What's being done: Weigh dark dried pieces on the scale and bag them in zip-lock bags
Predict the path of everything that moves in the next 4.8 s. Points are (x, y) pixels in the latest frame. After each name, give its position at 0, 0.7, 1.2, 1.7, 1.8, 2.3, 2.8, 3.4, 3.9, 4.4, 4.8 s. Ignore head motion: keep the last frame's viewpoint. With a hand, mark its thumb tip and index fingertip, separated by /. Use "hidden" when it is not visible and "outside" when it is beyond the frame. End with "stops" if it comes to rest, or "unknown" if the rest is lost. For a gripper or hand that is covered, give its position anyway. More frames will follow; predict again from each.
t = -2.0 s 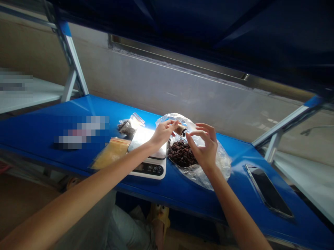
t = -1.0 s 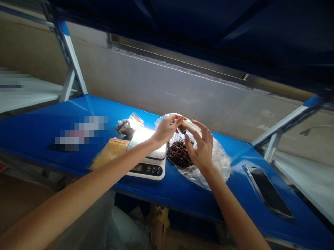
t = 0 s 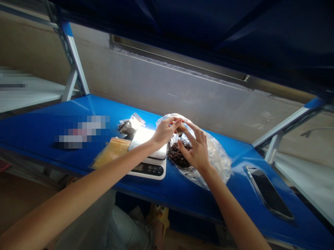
small translucent cup: (181, 129) (178, 128) (178, 128) (179, 130) (179, 130) (177, 127) (169, 125) (171, 127) (172, 128) (172, 127) (178, 130)
left hand: (183, 119)/(186, 123) (177, 118)/(181, 121) (178, 117)/(181, 123) (181, 120)/(183, 125) (180, 119)/(183, 124) (176, 119)/(179, 122) (171, 113)/(172, 124) (170, 113)/(174, 129) (174, 113)/(176, 125) (172, 120)/(177, 125) (182, 120)/(184, 130)
right hand: (179, 140)/(179, 126) (191, 135)/(188, 135) (186, 139)/(183, 133) (178, 141)/(178, 129) (179, 141)/(179, 129) (187, 137)/(184, 136) (171, 167)/(168, 158) (170, 170)/(170, 166) (182, 146)/(180, 144) (185, 139)/(185, 137) (178, 142)/(178, 133)

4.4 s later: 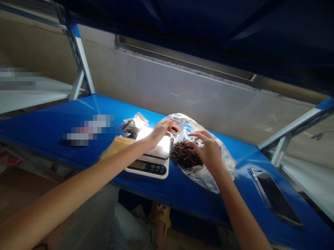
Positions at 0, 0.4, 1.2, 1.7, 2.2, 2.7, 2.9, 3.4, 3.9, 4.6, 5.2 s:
small translucent cup: (175, 127) (181, 130) (183, 128) (168, 124) (155, 124) (154, 132) (154, 132) (162, 137) (155, 143) stops
dark dried piece: (173, 168) (173, 168) (173, 168) (173, 168) (172, 170) (182, 148) hidden hidden hidden hidden hidden
left hand: (175, 119)/(180, 125) (185, 120)/(187, 129) (185, 119)/(187, 124) (168, 117)/(166, 120) (156, 124)/(157, 122) (158, 137)/(156, 125) (157, 138)/(154, 121) (169, 146)/(165, 122) (140, 125)/(142, 125) (147, 116)/(150, 113) (133, 110)/(136, 109)
right hand: (188, 139)/(188, 137) (181, 142)/(181, 133) (186, 139)/(187, 136) (175, 163)/(180, 157) (175, 170)/(176, 168) (184, 147)/(186, 143) (184, 144)/(185, 142) (166, 137)/(165, 127) (156, 146)/(158, 130) (155, 177)/(156, 169) (156, 175)/(159, 170)

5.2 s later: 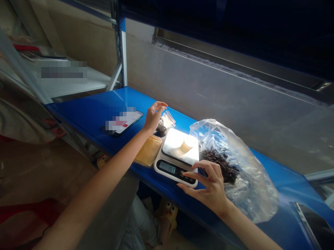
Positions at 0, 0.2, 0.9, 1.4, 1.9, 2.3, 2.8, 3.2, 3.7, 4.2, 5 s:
left hand: (164, 107)/(167, 107) (163, 107)/(166, 108) (162, 107)/(166, 109) (164, 108)/(167, 109) (168, 101)/(171, 103) (157, 106)/(159, 113) (152, 107)/(155, 114) (150, 105)/(154, 113) (150, 105)/(154, 113) (150, 104)/(154, 112) (174, 128)/(175, 124)
right hand: (181, 180)/(184, 175) (181, 179)/(184, 175) (182, 180)/(184, 174) (180, 179)/(183, 172) (191, 168)/(192, 162) (207, 158)/(207, 151) (211, 159)/(209, 155) (211, 156)/(210, 155) (213, 166)/(211, 156) (213, 159)/(212, 157) (217, 162)/(213, 159)

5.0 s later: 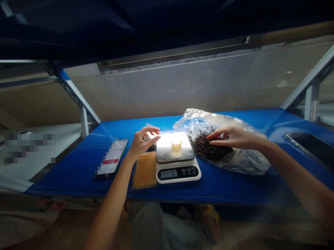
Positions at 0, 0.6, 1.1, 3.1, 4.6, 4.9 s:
pinch of dark dried pieces: hidden (211, 136) (197, 127) (175, 142) stops
pinch of dark dried pieces: hidden hidden hidden (199, 139) (191, 130) (180, 134)
left hand: (160, 136)/(160, 133) (176, 152)/(176, 134) (170, 147)/(168, 129) (137, 127)/(141, 128) stops
right hand: (211, 142)/(208, 141) (213, 139)/(209, 137) (196, 130)/(194, 126) (196, 143)/(197, 139) (190, 131)/(191, 130) (180, 136)/(179, 132)

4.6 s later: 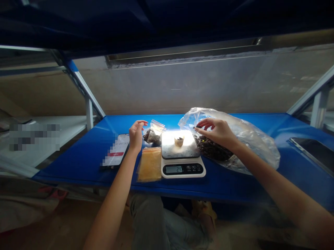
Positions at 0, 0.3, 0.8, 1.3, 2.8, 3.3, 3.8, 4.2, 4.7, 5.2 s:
pinch of dark dried pieces: (196, 128) (185, 131) (180, 135) hidden hidden hidden hidden hidden hidden hidden
right hand: (195, 129)/(196, 128) (185, 133)/(184, 130) (182, 137)/(179, 129) (188, 137)/(183, 129) (180, 148)/(174, 135) (182, 144)/(175, 133) (202, 129)/(203, 129) (202, 143)/(204, 138) (210, 148)/(205, 139) (207, 146)/(205, 139)

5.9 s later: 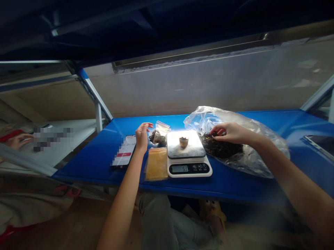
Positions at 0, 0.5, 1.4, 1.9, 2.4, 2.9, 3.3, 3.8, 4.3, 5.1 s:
dark dried piece: (211, 135) (210, 134) (209, 131) (191, 130) (186, 136) (187, 135) (186, 134) (183, 136) stops
right hand: (214, 138)/(211, 136) (209, 134)/(210, 134) (210, 133)/(208, 131) (192, 132)/(191, 130) (187, 138)/(182, 131) (186, 138)/(184, 129) (187, 137)/(181, 128) (186, 138)/(181, 133) (186, 140)/(180, 135) (185, 143)/(181, 137)

